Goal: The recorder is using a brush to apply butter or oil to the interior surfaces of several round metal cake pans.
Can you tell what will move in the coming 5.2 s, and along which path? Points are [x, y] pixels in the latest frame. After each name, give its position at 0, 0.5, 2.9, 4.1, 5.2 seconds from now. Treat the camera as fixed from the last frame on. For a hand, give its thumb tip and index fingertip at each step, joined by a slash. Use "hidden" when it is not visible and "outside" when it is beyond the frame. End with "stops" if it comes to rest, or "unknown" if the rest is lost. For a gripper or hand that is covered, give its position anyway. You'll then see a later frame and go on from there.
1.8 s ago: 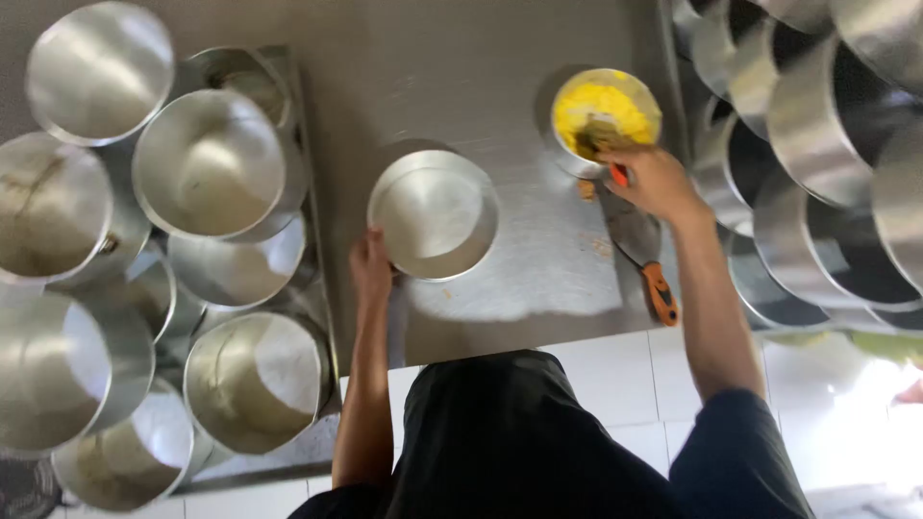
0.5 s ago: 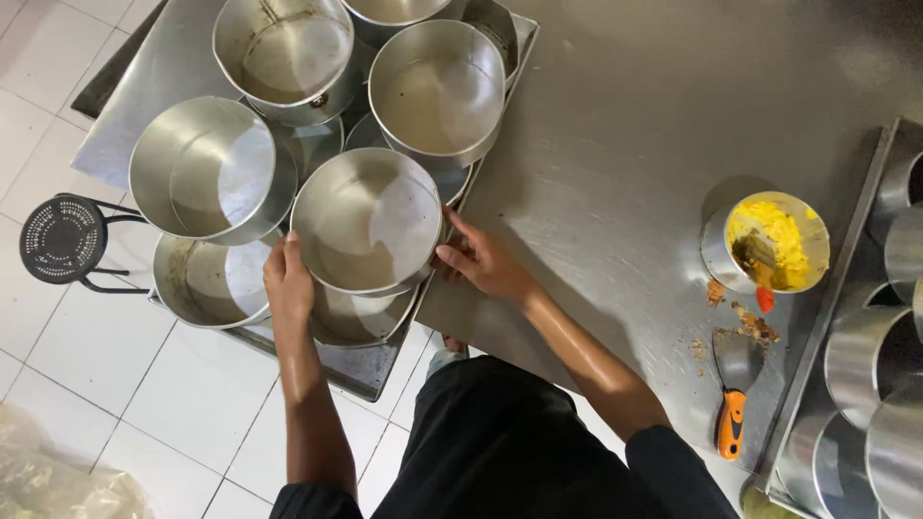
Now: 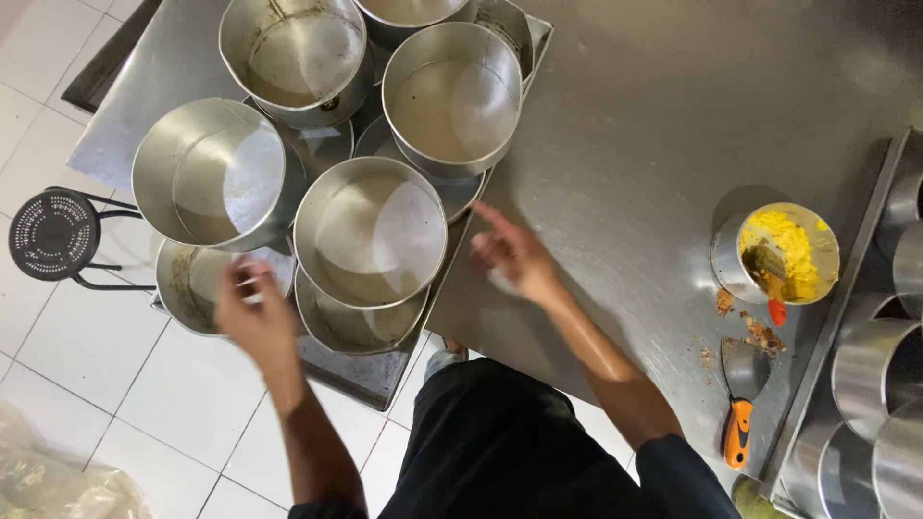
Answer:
left hand: [258, 262]/[247, 256] [209, 248]/[170, 236] [547, 268]/[543, 228] [572, 266]/[560, 228] [535, 227]/[529, 205]
right hand: [476, 242]/[475, 204] [430, 307]/[430, 280] outside unknown

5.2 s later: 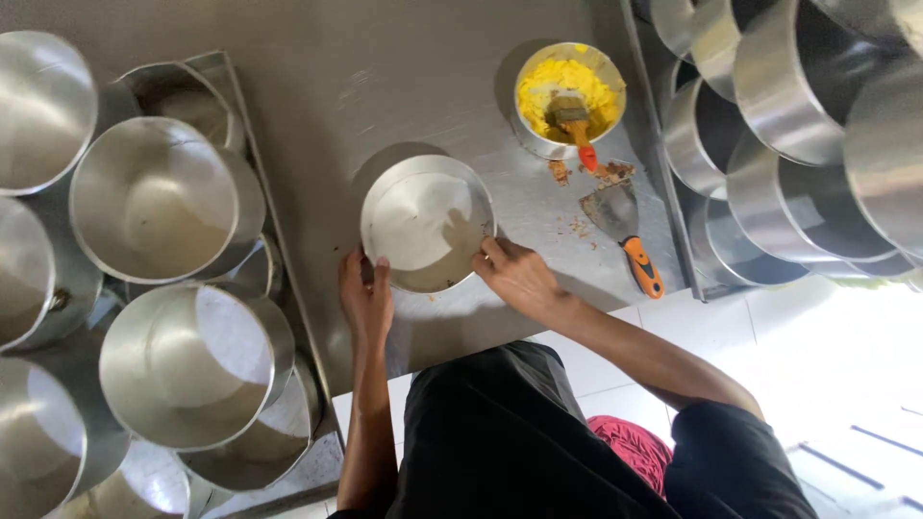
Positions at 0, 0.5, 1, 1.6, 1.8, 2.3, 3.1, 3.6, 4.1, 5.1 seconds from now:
orange-handled metal scraper: [629, 239] [630, 240] [640, 248] [521, 233] [467, 212] [464, 201] [418, 255] [454, 191] [426, 270] [389, 163]
left hand: [381, 259]/[365, 241] [387, 262]/[374, 269] [379, 260]/[376, 254] [394, 240]/[370, 211] [394, 246]/[366, 217] [410, 265]/[374, 234] [392, 263]/[374, 228] [395, 266]/[358, 243] [409, 282]/[370, 256] [404, 277]/[368, 237]
right hand: [494, 272]/[487, 263] [621, 264]/[637, 242] [646, 282]/[654, 271] [550, 262]/[557, 227] [480, 240]/[482, 206] [459, 215]/[465, 191] [407, 255]/[397, 239] [451, 207]/[446, 199] [425, 261]/[409, 246] [401, 178]/[410, 167]

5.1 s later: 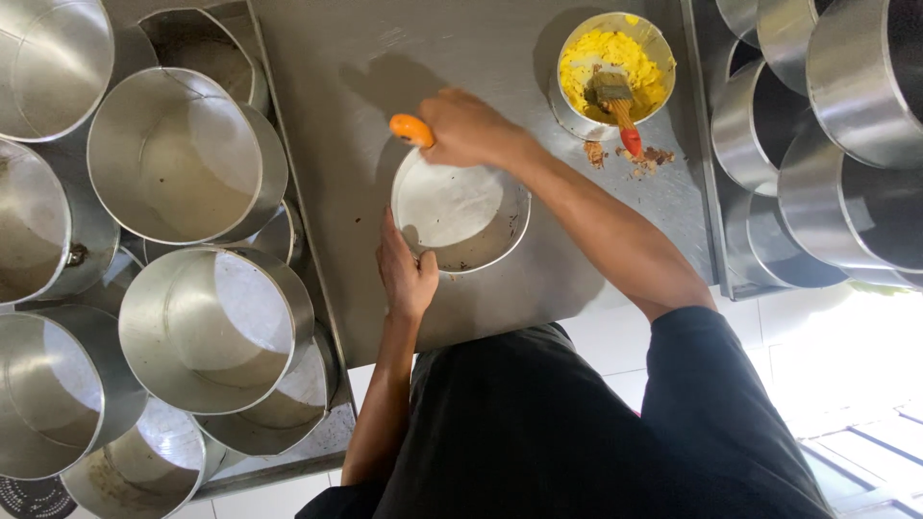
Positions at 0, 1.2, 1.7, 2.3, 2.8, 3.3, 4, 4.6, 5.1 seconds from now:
round metal cake pan: [460, 205] [453, 195] [450, 192] [454, 196] [448, 205] [453, 212] [447, 223] stops
orange-handled metal scraper: [414, 133] [388, 147] [398, 155] [403, 169] [415, 194] [369, 225] [372, 234] [373, 225] [388, 244]
left hand: [422, 253]/[387, 210] [420, 249]/[383, 207] [421, 249]/[383, 206] [433, 254]/[400, 221] [423, 259]/[381, 219] [415, 268]/[396, 225] [412, 267]/[395, 230] [436, 273]/[385, 231] [426, 275]/[384, 230]
right hand: [426, 150]/[436, 138] [403, 156]/[416, 155] [395, 170]/[414, 158] [405, 174]/[419, 173] [415, 208]/[416, 198] [383, 231]/[384, 225] [390, 236]/[388, 235] [391, 230]/[394, 225] [398, 247]/[407, 248]

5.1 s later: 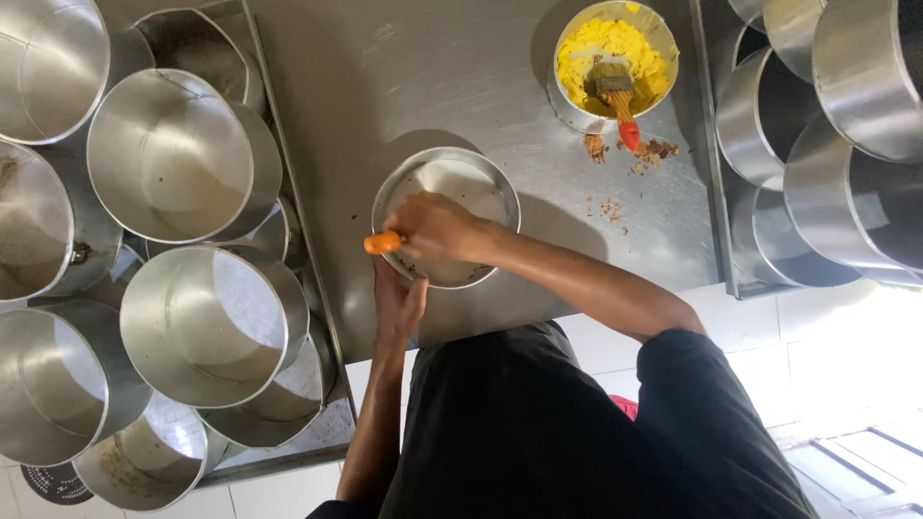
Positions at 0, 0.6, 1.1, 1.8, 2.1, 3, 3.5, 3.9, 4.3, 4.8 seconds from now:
orange-handled metal scraper: [387, 242] [374, 267] [377, 244] [389, 245] [372, 246] [385, 230] [390, 220] [394, 263] [382, 263] [398, 266]
left hand: [425, 273]/[383, 229] [428, 286]/[399, 252] [420, 278]/[390, 238] [413, 271]/[398, 239] [426, 283]/[386, 232] [417, 287]/[375, 239] [413, 288]/[375, 234] [406, 275]/[377, 233] [437, 292]/[394, 251] [416, 277]/[389, 231]
right hand: [396, 246]/[406, 247] [389, 262]/[396, 256] [390, 252]/[401, 247] [408, 261]/[411, 254] [392, 247]/[393, 239] [390, 234]/[390, 228] [392, 239]/[394, 221] [401, 270]/[407, 262] [389, 264]/[399, 260] [407, 268]/[408, 256]

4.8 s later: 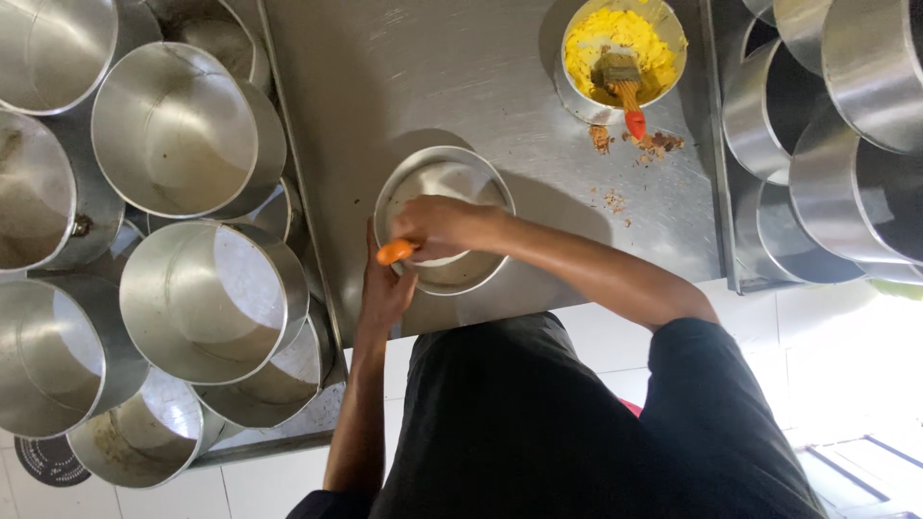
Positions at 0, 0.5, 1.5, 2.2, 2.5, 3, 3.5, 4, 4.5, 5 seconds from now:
round metal cake pan: [444, 221] [449, 219] [449, 224] [441, 217] [449, 215] [458, 218] [461, 224] [460, 224] [461, 226] [453, 200]
orange-handled metal scraper: [398, 252] [404, 255] [388, 236] [394, 256] [405, 239] [406, 241] [404, 270] [450, 184] [460, 281] [500, 194]
left hand: [416, 264]/[390, 216] [423, 277]/[395, 241] [401, 273]/[386, 223] [400, 276]/[384, 245] [389, 254]/[376, 222] [382, 222]/[386, 190] [385, 213]/[392, 186] [386, 214]/[386, 196] [389, 218]/[385, 212] [392, 219]/[386, 212]
right hand: [406, 254]/[408, 242] [409, 261]/[406, 255] [396, 246]/[403, 241] [401, 264]/[414, 255] [404, 251]/[407, 243] [408, 249]/[421, 245] [415, 267]/[430, 262] [448, 204]/[443, 188] [466, 282]/[457, 277] [504, 211]/[498, 206]

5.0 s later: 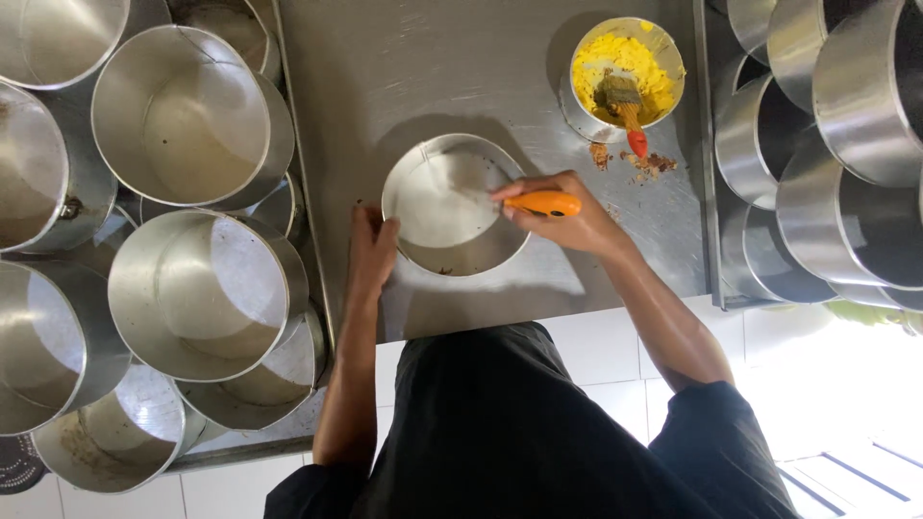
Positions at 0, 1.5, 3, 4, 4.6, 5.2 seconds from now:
round metal cake pan: [456, 205] [440, 184] [427, 185] [427, 177] [388, 163] [479, 154]
orange-handled metal scraper: [508, 200] [473, 194] [470, 218] [454, 251] [560, 221] [655, 231]
left hand: [394, 220]/[387, 212] [392, 220]/[359, 174] [396, 227]/[347, 186] [423, 241]/[353, 209] [362, 248]/[297, 211] [446, 232]/[375, 181]
right hand: [511, 218]/[505, 212] [477, 216]/[465, 196] [473, 227]/[461, 216] [443, 253]/[441, 241] [587, 223]/[577, 212] [678, 241]/[672, 222]

